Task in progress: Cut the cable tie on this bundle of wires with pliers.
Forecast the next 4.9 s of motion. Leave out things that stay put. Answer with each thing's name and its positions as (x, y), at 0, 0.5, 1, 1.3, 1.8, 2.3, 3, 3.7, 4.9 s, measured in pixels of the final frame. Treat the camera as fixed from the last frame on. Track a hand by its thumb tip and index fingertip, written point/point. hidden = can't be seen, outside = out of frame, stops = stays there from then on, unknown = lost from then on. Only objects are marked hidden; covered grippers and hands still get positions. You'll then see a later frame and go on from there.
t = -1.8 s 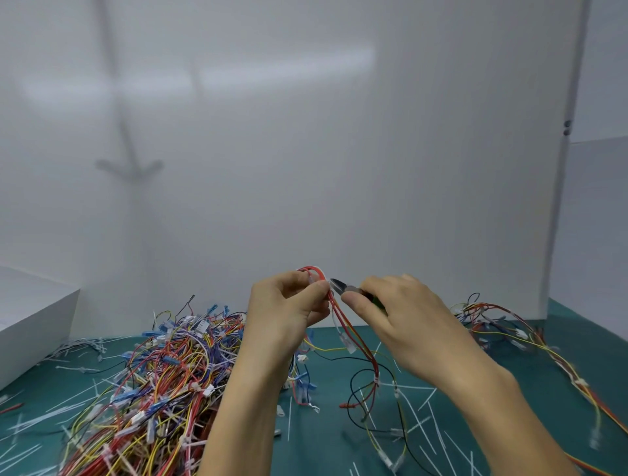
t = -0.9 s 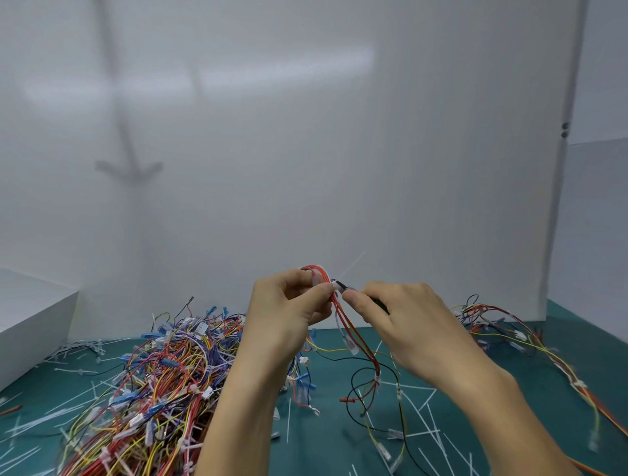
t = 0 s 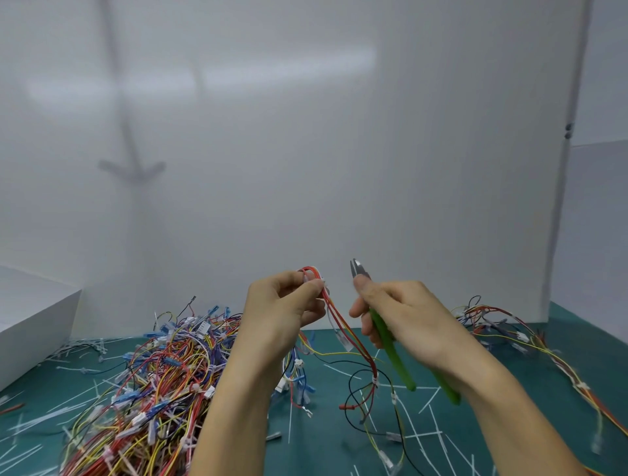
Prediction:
green-handled cutting pliers: (383, 329) (389, 300) (394, 290) (396, 288) (394, 299) (387, 335) (354, 323) (348, 295) (374, 343)
multicolored wire bundle: (341, 329) (357, 315) (359, 333) (366, 339) (346, 323) (331, 316) (328, 314) (339, 318) (340, 326)
left hand: (320, 282)/(319, 293) (324, 266)/(339, 294) (368, 320)/(375, 305) (370, 374)/(377, 365) (341, 302)/(349, 301) (312, 278)/(324, 276) (307, 276)/(317, 274) (335, 286)/(341, 282) (334, 291)/(343, 289)
right hand: (353, 275)/(352, 318) (351, 295)/(357, 306) (358, 280)/(358, 290) (363, 276)/(362, 286) (378, 260)/(365, 288) (370, 283)/(360, 337) (328, 326)/(356, 354) (347, 286)/(357, 333) (346, 286)/(347, 353)

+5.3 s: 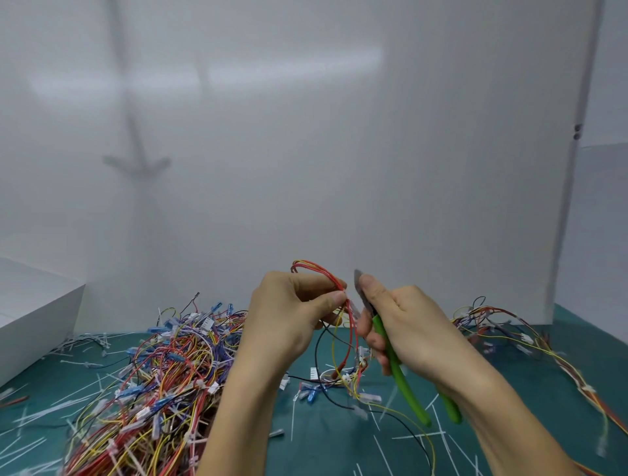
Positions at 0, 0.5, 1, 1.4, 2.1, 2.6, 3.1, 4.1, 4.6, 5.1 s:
green-handled cutting pliers: (381, 332) (402, 297) (434, 281) (433, 283) (422, 304) (376, 318) (373, 322) (379, 323) (394, 301) (405, 310)
multicolored wire bundle: (347, 324) (380, 343) (395, 336) (400, 338) (390, 359) (362, 391) (360, 400) (364, 402) (382, 411) (390, 409)
left hand: (342, 293)/(349, 287) (355, 321)/(357, 321) (307, 363)/(306, 367) (416, 406)/(378, 430) (344, 312)/(350, 331) (335, 304)/(346, 309) (337, 305)/(343, 313) (337, 309)/(346, 312) (358, 351)/(354, 386) (317, 393)/(320, 378)
right hand: (359, 270)/(358, 334) (363, 289)/(369, 304) (394, 269)/(388, 283) (394, 265)/(393, 285) (396, 306)/(410, 324) (343, 312)/(386, 341) (344, 321)/(386, 340) (347, 325)/(396, 342) (370, 294)/(396, 329) (380, 304)/(412, 333)

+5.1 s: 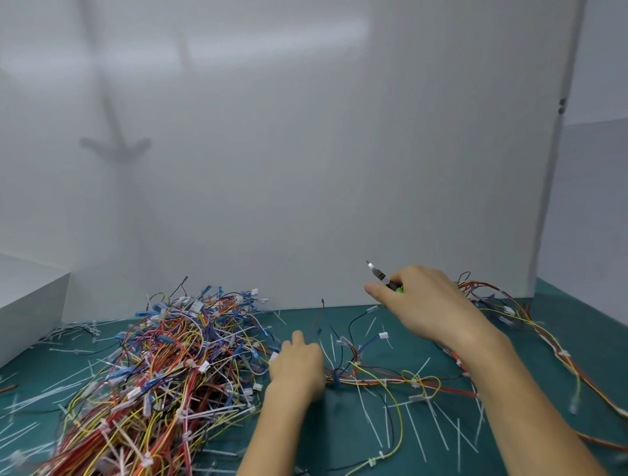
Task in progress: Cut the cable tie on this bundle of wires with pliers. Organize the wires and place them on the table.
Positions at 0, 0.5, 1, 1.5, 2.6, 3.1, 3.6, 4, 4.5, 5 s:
green-handled cutting pliers: (391, 285) (405, 273) (407, 355) (424, 383) (407, 379) stops
multicolored wire bundle: (378, 381) (357, 351) (332, 335) (343, 322) (359, 311) (397, 274) (395, 273) (390, 263) (393, 262) (397, 253)
left hand: (308, 369)/(311, 355) (302, 291)/(316, 280) (276, 238)/(280, 232) (304, 232)/(298, 229) (328, 242)/(338, 239) (367, 252)/(363, 261) (345, 248)/(348, 245) (350, 241)/(344, 225) (332, 257)/(344, 266) (360, 313)/(346, 293)
right hand: (366, 279)/(397, 307) (382, 266)/(404, 299) (405, 360)/(420, 362) (383, 368)/(405, 350) (349, 253)/(333, 267) (396, 205)/(370, 214) (396, 206)/(363, 222) (384, 224)/(377, 224) (393, 218)/(384, 215) (408, 211)/(402, 209)

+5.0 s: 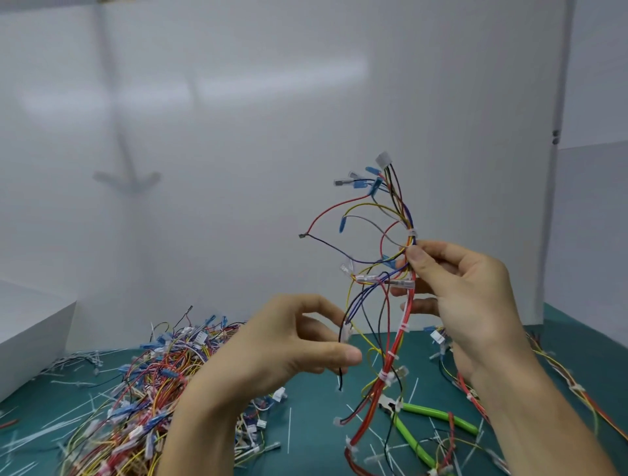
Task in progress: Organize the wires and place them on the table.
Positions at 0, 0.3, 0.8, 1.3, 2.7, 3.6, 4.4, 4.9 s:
multicolored wire bundle: (400, 290) (405, 287) (397, 290) (365, 288) (388, 264) (383, 264) (390, 262) (395, 274)
left hand: (365, 353)/(351, 330) (334, 303)/(343, 314) (358, 361)/(354, 314) (379, 316)/(359, 297) (378, 381)/(371, 382) (295, 288)/(323, 289) (336, 319)/(353, 327) (301, 285)/(311, 283)
right hand: (410, 247)/(404, 245) (414, 246)/(408, 247) (401, 249)/(396, 250) (366, 266)/(367, 247) (406, 240)/(388, 230) (416, 241)/(399, 233) (427, 231)/(406, 224) (407, 247)/(392, 241)

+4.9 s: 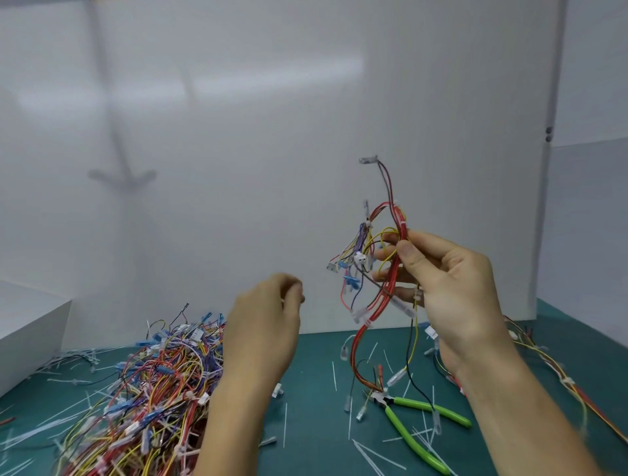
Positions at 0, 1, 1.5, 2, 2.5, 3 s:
multicolored wire bundle: (388, 270) (325, 286) (296, 274) (372, 285) (393, 284) (394, 284)
left hand: (295, 281)/(306, 280) (320, 260)/(323, 252) (282, 254)/(282, 247) (363, 324)/(367, 300) (366, 359)/(353, 356) (338, 383)/(325, 377)
right hand: (400, 243)/(384, 237) (315, 299)/(332, 280) (328, 341)/(332, 259) (381, 259)/(366, 258) (413, 243)/(396, 236) (417, 241)/(401, 236)

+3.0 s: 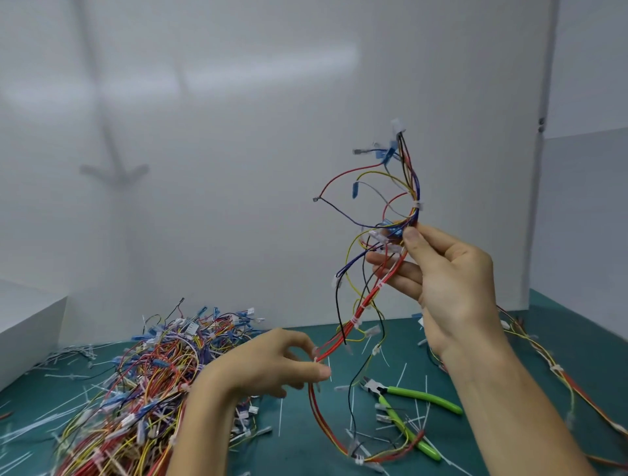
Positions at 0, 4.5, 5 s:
multicolored wire bundle: (385, 275) (490, 370) (490, 370)
left hand: (330, 373)/(318, 367) (321, 319)/(332, 307) (203, 359)/(184, 351)
right hand: (407, 232)/(391, 227) (340, 278)/(336, 293) (323, 281)/(324, 287)

